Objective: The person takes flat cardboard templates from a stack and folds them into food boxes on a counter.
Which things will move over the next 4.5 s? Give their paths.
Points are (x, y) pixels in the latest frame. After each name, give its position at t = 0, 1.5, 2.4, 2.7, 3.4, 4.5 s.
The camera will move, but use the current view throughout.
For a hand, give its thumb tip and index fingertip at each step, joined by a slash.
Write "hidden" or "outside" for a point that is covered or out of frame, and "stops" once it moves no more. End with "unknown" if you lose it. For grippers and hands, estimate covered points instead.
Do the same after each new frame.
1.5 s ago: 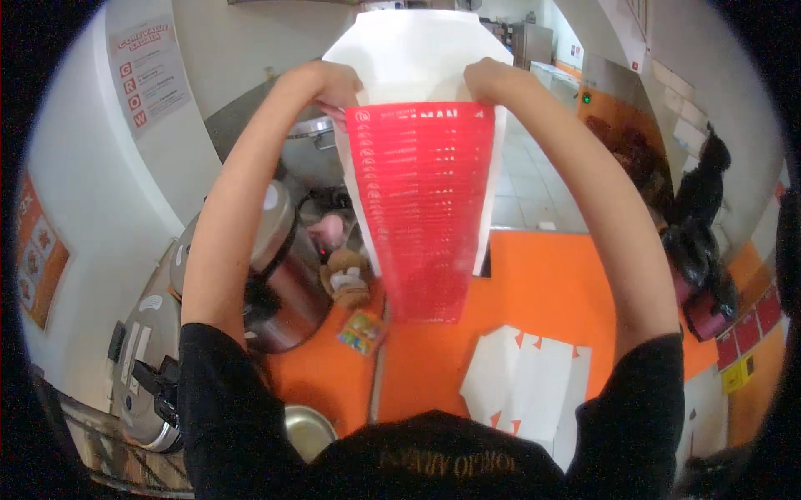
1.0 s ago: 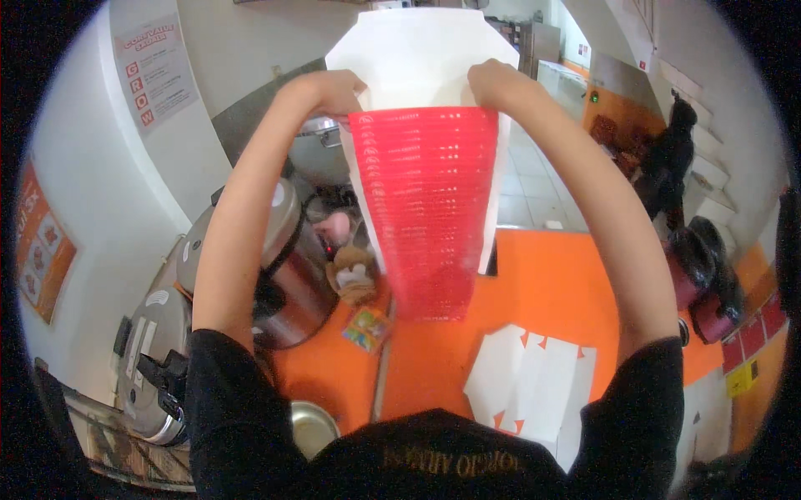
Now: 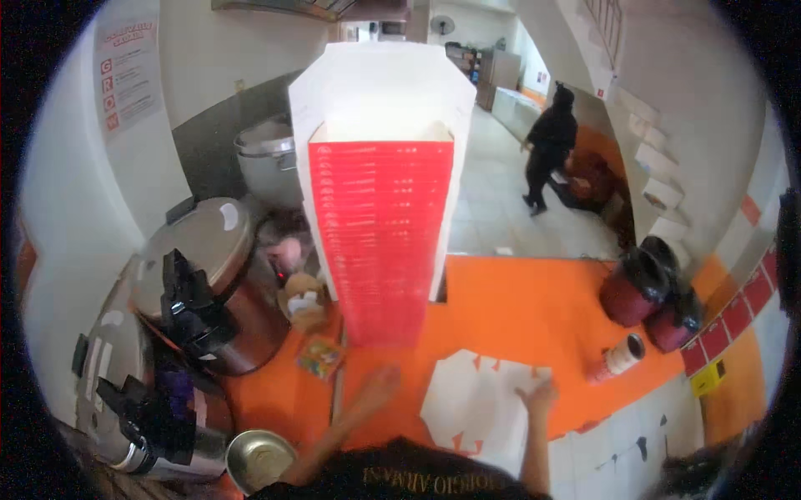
red and white cardboard food box: (482, 403) (512, 398) (499, 376) (497, 391) (474, 420) (524, 396)
left hand: (404, 376)/(399, 369) (472, 389)/(476, 387) (492, 420)/(502, 415) (489, 419)/(501, 409) (455, 431)/(465, 422) (458, 397)/(459, 372)
right hand: (520, 391)/(553, 378) (447, 457)/(448, 439) (491, 443)/(504, 440) (497, 435)/(508, 432) (473, 436)/(479, 422) (567, 429)/(576, 422)

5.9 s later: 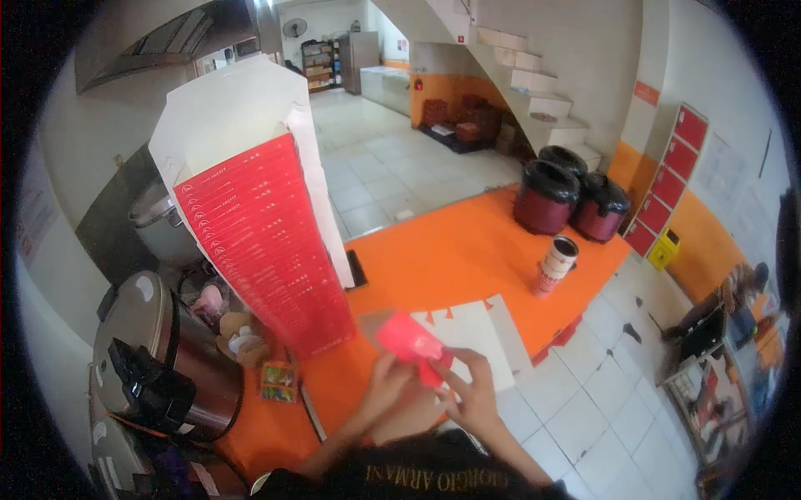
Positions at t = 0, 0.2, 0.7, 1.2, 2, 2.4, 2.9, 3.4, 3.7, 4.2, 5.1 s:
red and white cardboard food box: (411, 356) (410, 356) (417, 353) (417, 353) (409, 349) (409, 340) (408, 376) (407, 368) (396, 368) (483, 332) (442, 334)
left hand: (412, 363)/(414, 350) (411, 366)/(412, 353) (421, 376)/(419, 353) (421, 379)/(422, 356) (416, 376)/(415, 351) (423, 389)/(423, 362) (411, 402)/(419, 392) (402, 402)/(407, 395) (402, 407)/(404, 404) (427, 397)/(433, 375) (368, 384)/(370, 349)
right hand: (436, 389)/(438, 359) (434, 389)/(433, 364) (439, 386)/(438, 365) (441, 391)/(442, 380) (434, 392)/(432, 383) (435, 382)/(434, 374) (441, 395)/(440, 375) (437, 403)/(440, 393) (427, 414)/(426, 403) (465, 382)/(465, 363) (485, 399)/(500, 349)

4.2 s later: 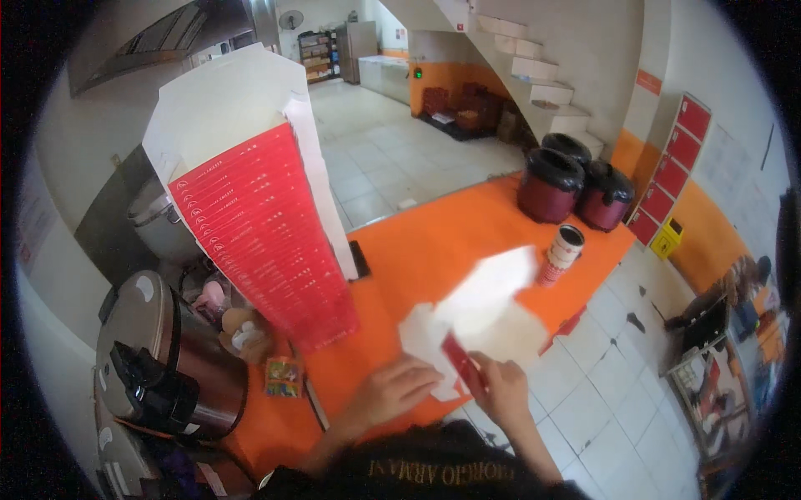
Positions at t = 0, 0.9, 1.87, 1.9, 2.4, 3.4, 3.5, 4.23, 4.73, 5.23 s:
red and white cardboard food box: (491, 325) (449, 327) (452, 373) (452, 366) (399, 354) (221, 83) (219, 79) (224, 115) (224, 126) (227, 130)
left hand: (434, 392)/(440, 370) (374, 381)/(376, 343) (391, 357)/(414, 355) (391, 357)/(414, 355) (311, 353)/(328, 338) (186, 137)/(174, 146) (184, 134)/(172, 142) (183, 162)/(180, 150) (185, 176)/(178, 170) (187, 182)/(180, 171)
right hand: (473, 376)/(473, 357) (494, 395)/(508, 342) (522, 354)/(501, 349) (520, 353)/(500, 349) (472, 323)/(459, 325) (263, 30)/(259, 50) (260, 31)/(254, 51) (270, 106)/(270, 115) (285, 99)/(284, 92) (283, 103)/(282, 100)

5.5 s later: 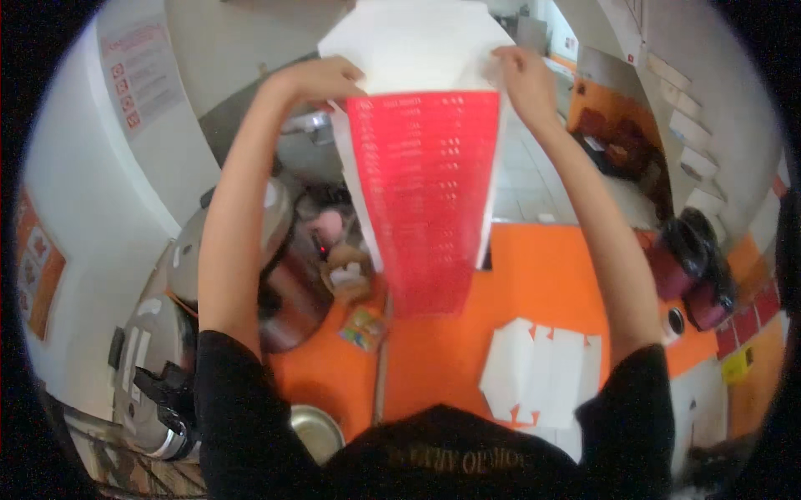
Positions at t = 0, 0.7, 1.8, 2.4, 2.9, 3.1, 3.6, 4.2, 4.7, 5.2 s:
red and white cardboard food box: (423, 77) (407, 72) stops
red and white cardboard food box: (541, 372) (547, 339) (543, 306) (538, 383) (513, 400) (512, 400) (500, 397) (554, 364) (543, 379) (495, 369)
left hand: (365, 98)/(353, 97) (494, 367)/(503, 367) (539, 387)/(550, 371) (510, 397)/(526, 380) (492, 396)/(501, 388) (492, 398)/(499, 390) (495, 390)/(504, 382) (498, 356)/(500, 351) (508, 356)/(519, 352) (518, 372)/(525, 352)
right hand: (497, 72)/(495, 73) (591, 348)/(593, 344) (545, 416)/(558, 400) (571, 398)/(580, 378) (527, 397)/(536, 384) (532, 394)/(541, 383) (507, 405)/(521, 388) (593, 390)/(610, 380) (493, 410)/(516, 388) (524, 390)/(550, 374)

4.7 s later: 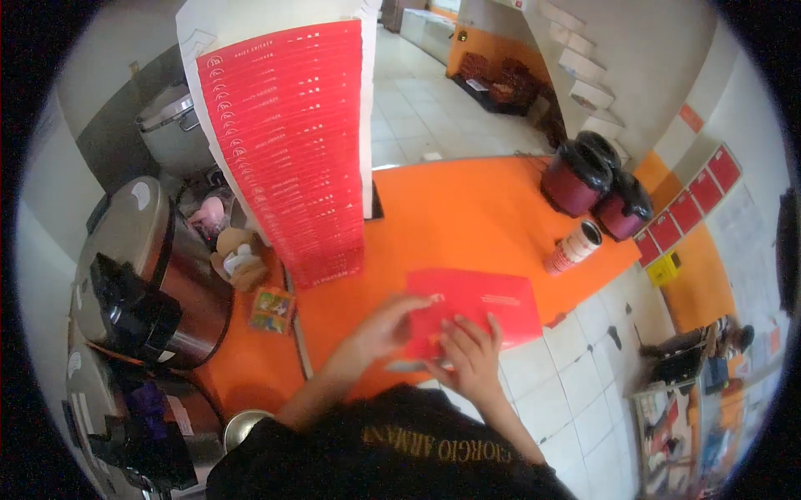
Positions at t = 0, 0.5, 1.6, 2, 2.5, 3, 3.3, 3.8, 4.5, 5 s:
red and white cardboard food box: (469, 312) (415, 314) (420, 301) (419, 291) (453, 281) (472, 276) (470, 262) (451, 263) (375, 330) (296, 247)
left hand: (424, 298)/(436, 291) (440, 312)/(442, 289) (420, 337)/(434, 324) (412, 330)/(434, 310) (432, 331)/(453, 304) (434, 331)/(422, 268) (397, 309)/(402, 291) (372, 316)/(348, 268) (282, 291)/(274, 268) (184, 237)/(196, 212)
right hand: (427, 357)/(443, 329) (452, 329)/(475, 305) (472, 317)/(477, 300) (444, 335)/(449, 325) (455, 329)/(460, 320) (455, 352)/(482, 319) (501, 351)/(538, 290) (484, 336)/(520, 266) (444, 296)/(432, 302) (394, 237)/(406, 199)

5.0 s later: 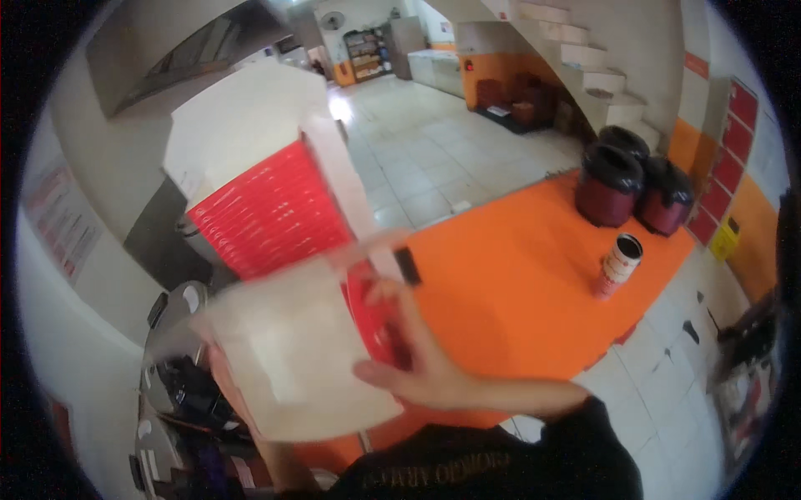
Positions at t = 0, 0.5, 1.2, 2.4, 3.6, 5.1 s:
tall stack of nested red and white food boxes: (275, 212) (275, 212) (275, 212) (275, 212) (395, 485) (558, 496)
red and white cardboard food box: (300, 350) (227, 90) (238, 132) (256, 143) hidden hidden
left hand: (223, 344)/(231, 321) (185, 122)/(190, 123) (207, 183)/(209, 166) (217, 204)/(208, 203) outside outside
right hand: (357, 346)/(373, 306) (260, 15)/(273, 28) (257, 128)/(277, 131) (317, 128)/(325, 115) (438, 316)/(422, 343) (525, 395)/(509, 399)

